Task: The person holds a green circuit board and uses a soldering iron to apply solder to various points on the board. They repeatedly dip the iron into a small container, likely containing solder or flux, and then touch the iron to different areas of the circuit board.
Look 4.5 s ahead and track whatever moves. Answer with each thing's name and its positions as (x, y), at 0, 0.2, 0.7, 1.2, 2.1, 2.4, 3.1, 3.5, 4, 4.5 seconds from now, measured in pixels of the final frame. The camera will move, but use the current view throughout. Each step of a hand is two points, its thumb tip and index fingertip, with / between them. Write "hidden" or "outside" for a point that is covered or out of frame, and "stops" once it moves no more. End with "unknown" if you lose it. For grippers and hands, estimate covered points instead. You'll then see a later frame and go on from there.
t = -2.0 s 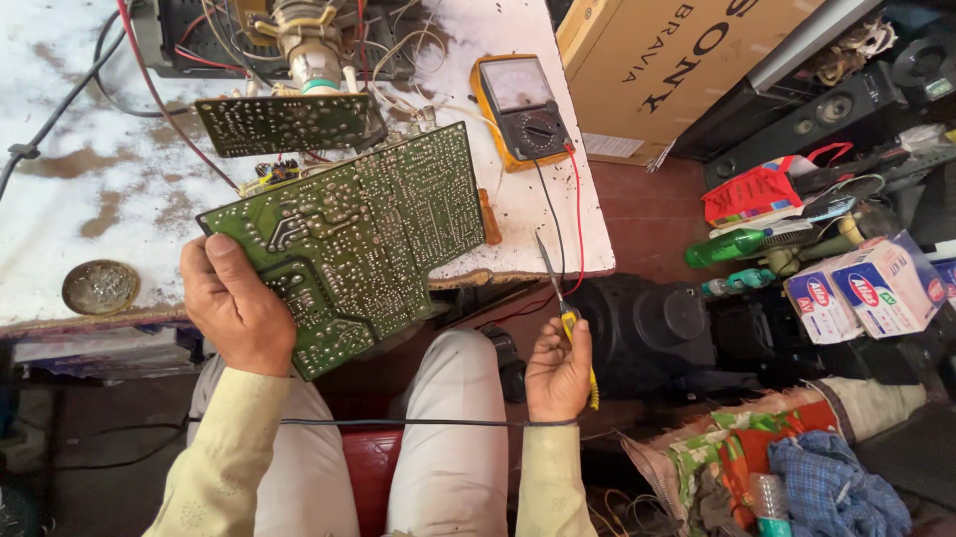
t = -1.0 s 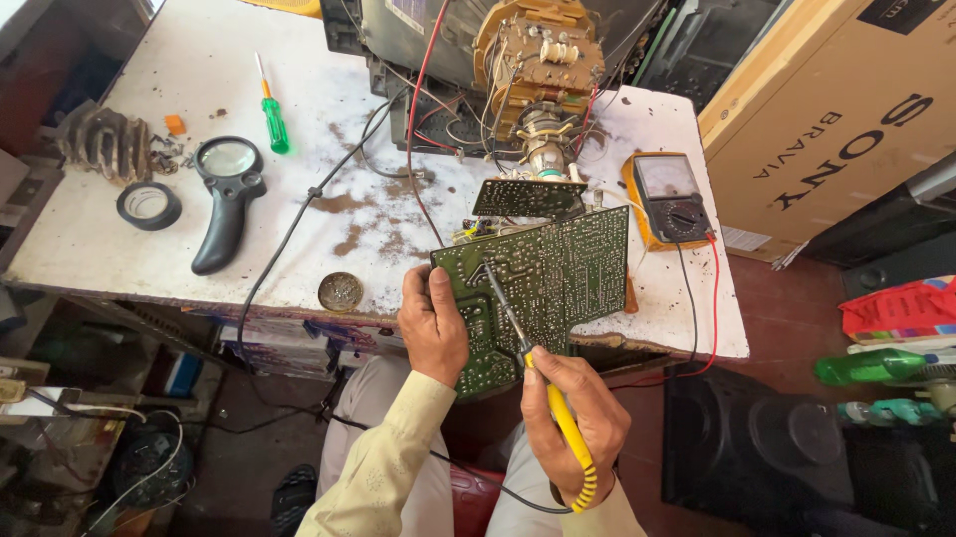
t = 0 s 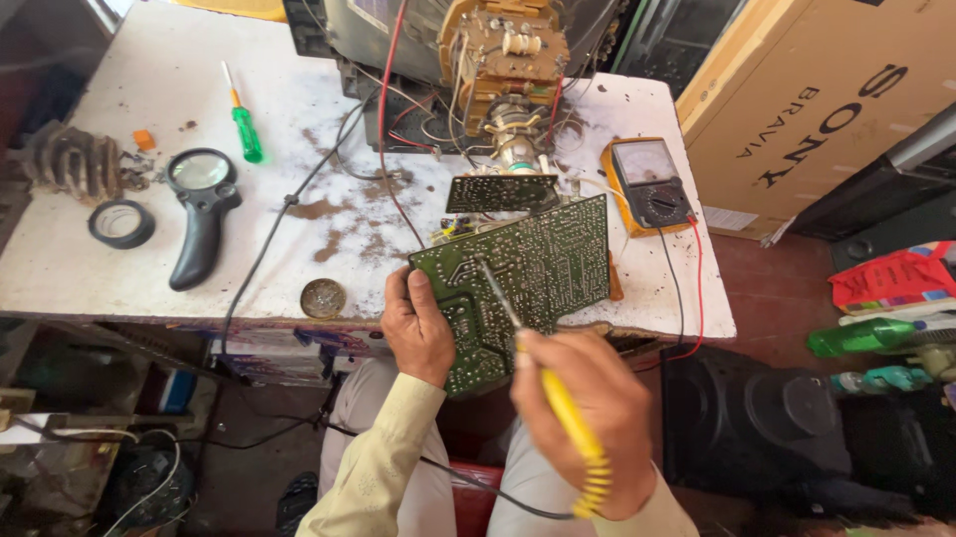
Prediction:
yellow-handled soldering iron: (544, 370) (667, 372) (693, 390) (550, 350) (520, 359) (558, 368) (563, 358) (543, 345) (537, 347) (541, 353)
left hand: (416, 274)/(417, 268) (413, 273)/(415, 276) (411, 274)/(417, 289) (419, 269)/(424, 272) stops
right hand: (536, 359)/(541, 341) (690, 366)/(670, 355) (714, 386)/(693, 377) (572, 349)/(552, 350) (535, 359)/(525, 352) (578, 376)/(568, 368) (581, 364)/(575, 348) (563, 346)/(553, 333) (557, 345)/(540, 351) (561, 354)/(549, 346)

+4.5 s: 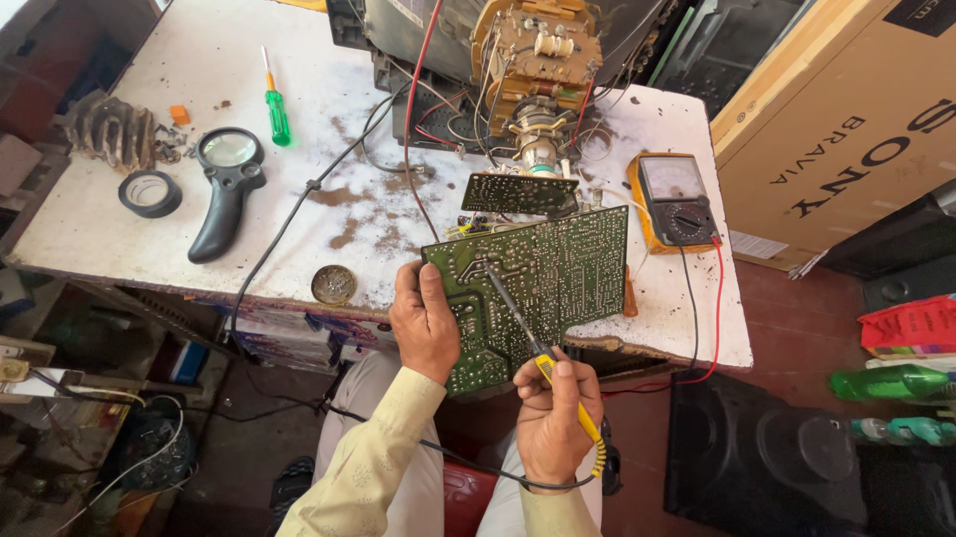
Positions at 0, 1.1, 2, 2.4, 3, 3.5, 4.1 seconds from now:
yellow-handled soldering iron: (545, 364) (554, 360) (558, 360) (553, 360) (687, 405) (668, 415) (553, 362)
left hand: (429, 267)/(437, 269) (430, 266)/(437, 264) (430, 266)/(436, 265) (429, 266)/(436, 265) (419, 270)/(425, 288) (423, 267)/(418, 265) (430, 265)/(435, 267)
right hand: (566, 367)/(554, 358) (575, 359)/(560, 353) (577, 359)/(567, 348) (573, 360)/(563, 350) (713, 397)/(692, 390) (691, 418)/(672, 411) (574, 363)/(562, 352)

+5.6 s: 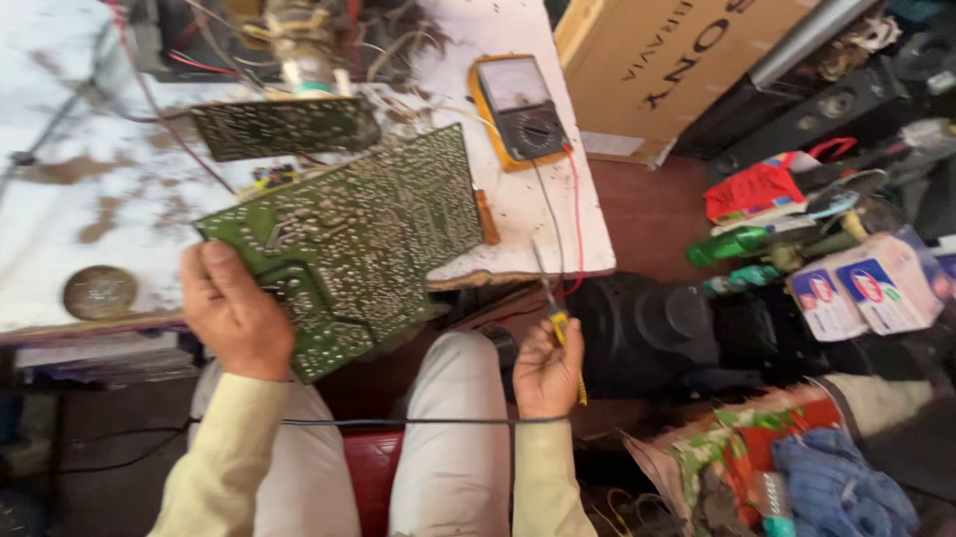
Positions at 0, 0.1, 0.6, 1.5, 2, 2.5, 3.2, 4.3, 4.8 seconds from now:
yellow-handled soldering iron: (559, 322) (571, 322) (473, 339) (406, 325) (421, 306) (415, 329) (567, 325) (409, 318) (398, 323)
left hand: (216, 247)/(240, 267) (214, 246)/(241, 267) (229, 239)/(244, 239) (233, 235)/(246, 232) (230, 234)/(247, 232) (227, 236)/(239, 232) (220, 242)/(242, 257) (228, 234)/(247, 232) (222, 239)/(236, 238)
right hand: (585, 309)/(560, 312) (593, 311)/(571, 307) (495, 339)/(486, 328) (409, 336)/(411, 315) (444, 301)/(426, 305) (435, 331)/(429, 318) (588, 317)/(567, 316) (428, 316)/(419, 307) (424, 306)/(408, 312)

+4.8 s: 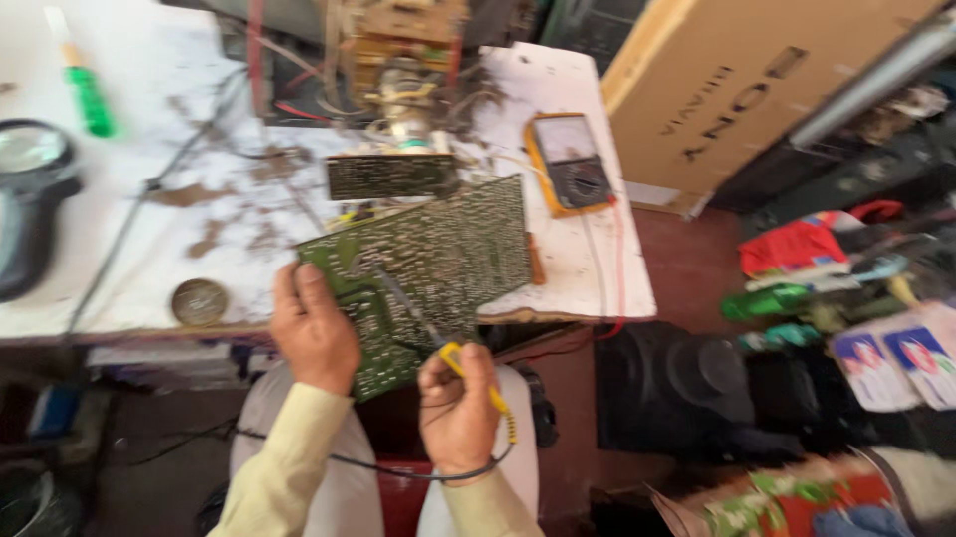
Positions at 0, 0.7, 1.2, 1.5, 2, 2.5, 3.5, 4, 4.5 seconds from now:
yellow-handled soldering iron: (451, 355) (590, 369) (606, 373) (482, 351) (466, 342) (449, 358) (525, 373) (441, 360) (445, 356)
right hand: (477, 341)/(461, 345) (615, 353)/(592, 358) (623, 367)/(603, 365) (508, 348)/(493, 349) (487, 339)/(475, 345) (465, 361)/(460, 350) (542, 372)/(534, 364) (440, 369)/(444, 349) (447, 365)/(450, 346)

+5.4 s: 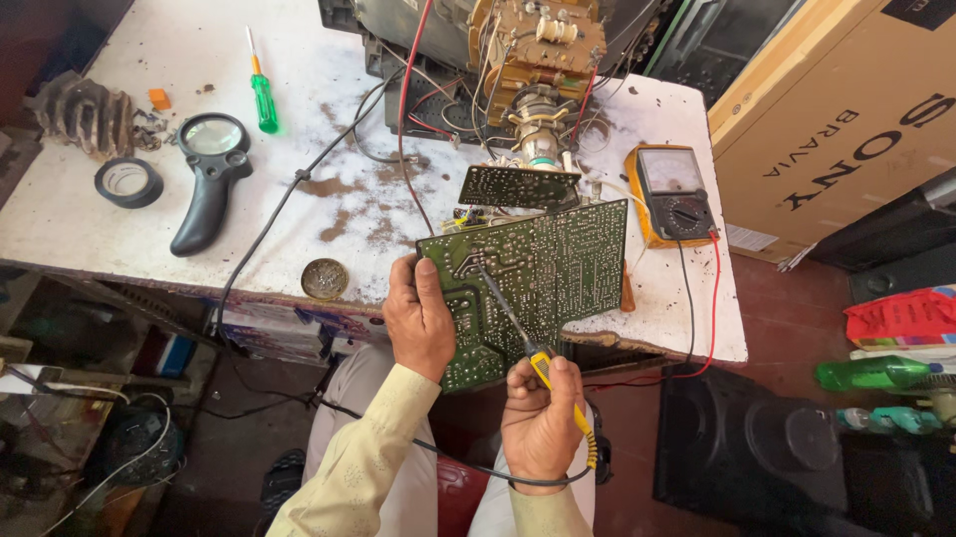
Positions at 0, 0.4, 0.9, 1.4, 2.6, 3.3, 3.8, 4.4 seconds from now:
yellow-handled soldering iron: (541, 362) (530, 369) (665, 408) (659, 411) (542, 364) (530, 363) (554, 378) (597, 360)
left hand: (425, 261)/(430, 261) (425, 262)/(430, 261) (417, 263)/(421, 270) (423, 260)/(410, 254) (429, 257)/(432, 263) stops
right hand: (562, 363)/(546, 367) (546, 371)/(535, 369) (687, 397)/(660, 393) (682, 413)/(663, 401) (557, 367)/(552, 349) (551, 362)/(530, 365) (576, 386)/(566, 372) (624, 361)/(610, 355)

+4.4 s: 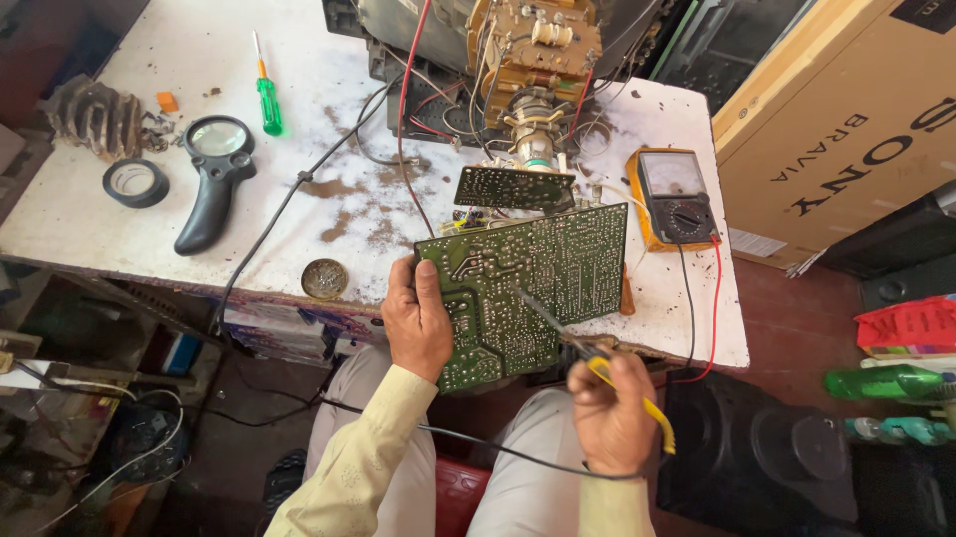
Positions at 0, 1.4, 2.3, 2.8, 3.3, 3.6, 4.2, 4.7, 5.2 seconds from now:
yellow-handled soldering iron: (597, 365) (583, 329) (675, 400) (561, 373) (535, 379) (532, 382) (538, 372) (534, 376) (681, 416)
right hand: (625, 367)/(611, 360) (604, 320)/(587, 320) (688, 396)/(673, 393) (583, 374)/(571, 357) (549, 384)/(547, 361) (537, 390)/(539, 368) (561, 372)/(542, 360) (551, 378)/(542, 363) (704, 406)/(680, 398)

